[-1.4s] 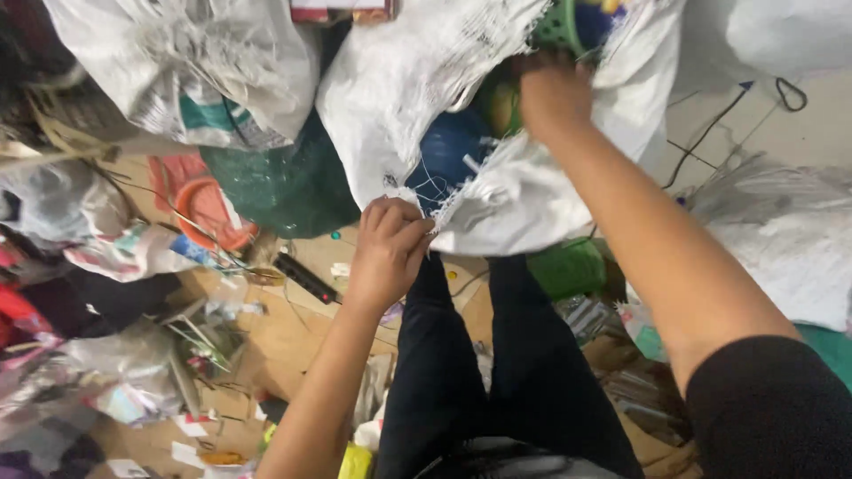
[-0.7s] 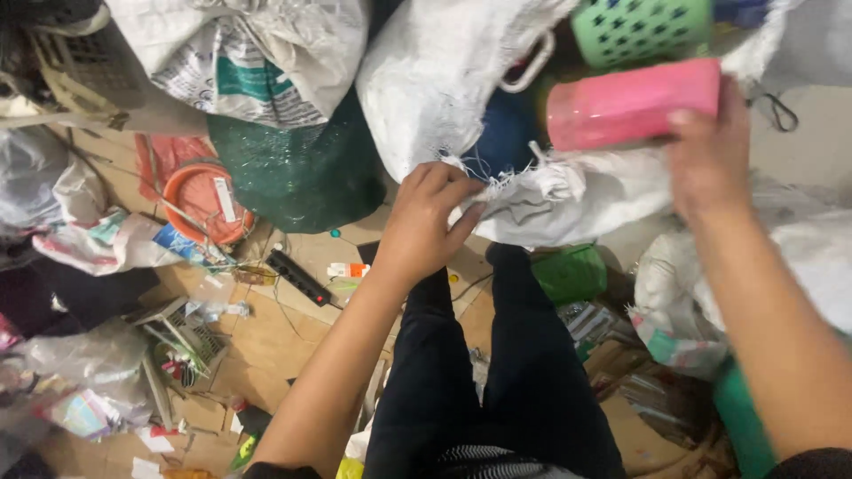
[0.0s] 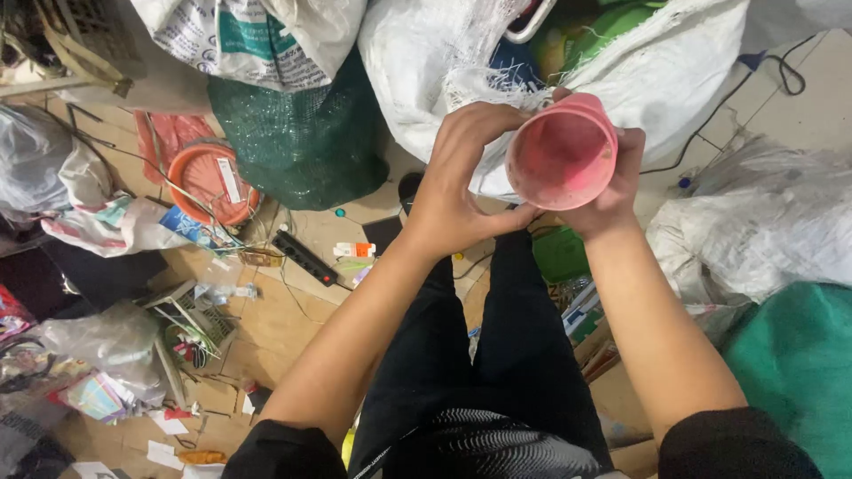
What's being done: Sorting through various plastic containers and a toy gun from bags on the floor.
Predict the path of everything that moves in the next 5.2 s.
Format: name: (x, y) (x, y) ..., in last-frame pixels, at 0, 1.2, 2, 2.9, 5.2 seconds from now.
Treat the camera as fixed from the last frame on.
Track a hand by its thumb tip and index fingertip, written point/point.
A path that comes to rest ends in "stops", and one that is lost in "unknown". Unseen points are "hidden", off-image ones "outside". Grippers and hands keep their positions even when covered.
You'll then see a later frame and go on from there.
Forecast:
white woven sack: (532, 93) (573, 130) (619, 144) (541, 154) (500, 143)
pink plastic cup: (563, 156) (565, 89) stops
light blue cup: hidden (591, 166) (623, 124) (616, 108) (616, 108)
blue ribbed bowl: (513, 60) (513, 60) (513, 60) hidden (421, 117)
left hand: (533, 204)/(519, 118) (517, 226)/(513, 202) (562, 119)/(576, 73) (569, 270)/(574, 258) (350, 137)/(319, 96)
right hand: (627, 127)/(562, 101) (630, 247)/(666, 239) (655, 275)/(665, 261) (608, 226)/(597, 186) (432, 143)/(419, 87)

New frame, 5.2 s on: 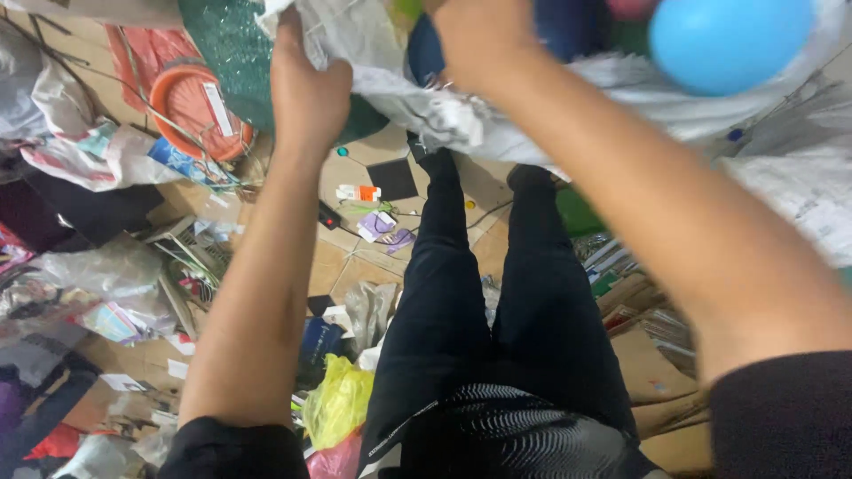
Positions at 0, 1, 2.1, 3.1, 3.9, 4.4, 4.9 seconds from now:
white woven sack: (532, 87) (507, 98) (593, 128) (520, 109) (522, 43) (476, 62) (526, 109)
blue ribbed bowl: (433, 53) (550, 51) (501, 120) (501, 120) (501, 120) (586, 157) (559, 223)
dark blue container: (566, 24) (521, 34) hidden hidden hidden hidden hidden
lime green labeled container: hidden hidden (416, 24) (397, 12) (676, 213) hidden hidden
left hand: (344, 72)/(302, 14) (361, 161)/(320, 83) (371, 5)/outside outside outside outside outside
right hand: (447, 82)/(432, 3) (450, 107)/(415, 52) unknown

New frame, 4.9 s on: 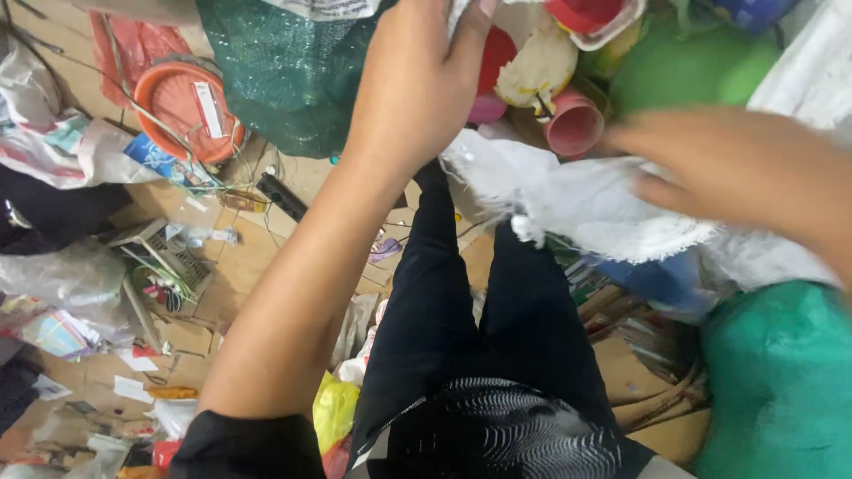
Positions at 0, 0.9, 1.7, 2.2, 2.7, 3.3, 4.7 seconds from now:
white woven sack: (612, 146) (621, 166) (648, 138) (572, 101) (619, 94) (606, 104) (572, 109)
white and yellow jug: (537, 67) hidden (614, 214) stops
white basket with red insert: (595, 19) (595, 19) (595, 19) (550, 15) (608, 55) (708, 124) hidden
left hand: (486, 5)/outside outside (506, 22)/(499, 17) outside outside (447, 47)/(441, 54) (428, 98)/(424, 97)

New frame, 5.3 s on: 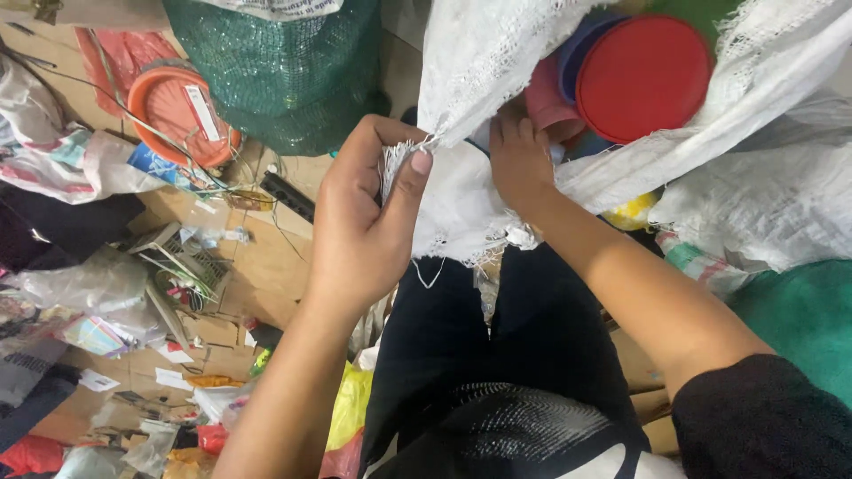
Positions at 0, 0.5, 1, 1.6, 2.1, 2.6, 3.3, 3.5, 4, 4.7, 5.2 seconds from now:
white woven sack: (572, 133) (559, 156) (560, 151) (583, 162) (584, 160) (588, 161) (584, 151) (572, 140) (580, 133) (554, 140) (549, 144)
round red-lidded container: (643, 79) (643, 79) (643, 79) (643, 79) (685, 64) (624, 60) hidden hidden hidden hidden hidden
translucent yellow box: (582, 101) (582, 101) (582, 101) (582, 101) (582, 101) (560, 110) (657, 73) (701, 56) (733, 80) (719, 116) (708, 118)
left hand: (424, 154)/(423, 148) (386, 189)/(386, 183) (406, 198)/(405, 192) (442, 199)/(439, 184) (447, 174)/(441, 162) (451, 177)/(446, 164) (410, 86)/(405, 66) (400, 50)/(392, 45) (407, 52)/(397, 44) (383, 68)/(372, 66) (376, 73)/(366, 71)
right hand: (502, 153)/(500, 124) (525, 185)/(538, 143) (493, 175)/(498, 168) (528, 175)/(535, 164) (599, 113)/(603, 53) (579, 132)/(588, 129) (756, 42)/(750, 62) (790, 48)/(769, 71) (775, 94)/(756, 109) (761, 126)/(716, 117) (752, 127)/(708, 113)

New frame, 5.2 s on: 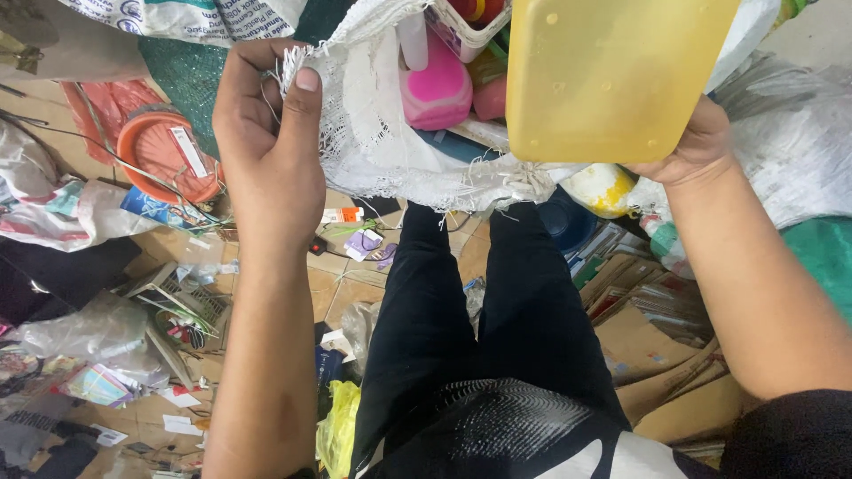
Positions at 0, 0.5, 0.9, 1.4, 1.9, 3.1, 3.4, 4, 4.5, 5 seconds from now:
white woven sack: (479, 120) (522, 112) (538, 107) (532, 94) (525, 100) (530, 91) (533, 94) (536, 82) (530, 84) (533, 78)
pink plastic cup: (490, 100) (490, 100) (490, 100) (508, 103) (482, 125) (516, 54) stops
translucent yellow box: (612, 77) (441, 75) stops
yellow cylinder marked 17: hidden hidden hidden hidden (530, 90) (530, 90) (530, 90) (524, 92) (521, 94) (554, 18)
left hand: (310, 70)/(303, 71) (345, 82)/(338, 75) (382, 96)/(383, 89) (376, 107)/(381, 98) (379, 105)/(379, 98) (415, 131)/(415, 118) (435, 141)/(437, 128) (427, 143)/(428, 130) (417, 150)/(418, 140) (408, 146)/(412, 135)
right hand: (679, 92)/(638, 85) (532, 178)/(517, 152) (533, 153)/(528, 138) (530, 126)/(530, 87) (481, 126)/(497, 129) (541, 135)/(552, 121) (536, 132)/(543, 117) (544, 136)/(543, 133) (536, 139)/(537, 136) (581, 118)/(587, 104)

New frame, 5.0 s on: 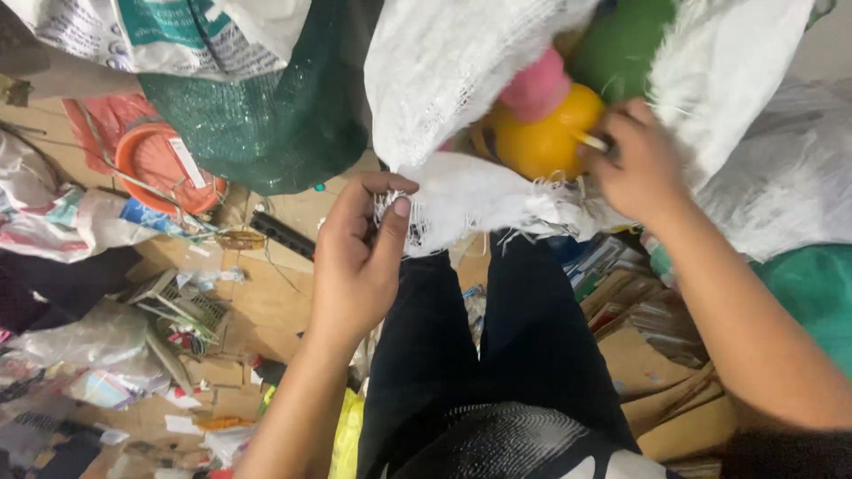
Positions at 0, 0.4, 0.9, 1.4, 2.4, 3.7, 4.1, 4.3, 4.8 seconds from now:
white woven sack: (532, 120) (507, 144) (490, 110) (506, 104) (482, 109) (538, 101) (538, 101) (538, 101) (561, 104)
yellow cylinder marked 17: (549, 130) (695, 70) hidden hidden (702, 152) (823, 183) outside outside outside
left hand: (405, 205)/(409, 192) (390, 204)/(395, 190) (323, 174)/(329, 155) (346, 185)/(353, 164) (349, 172)/(358, 154) unknown
right hand: (581, 154)/(588, 139) outside unknown

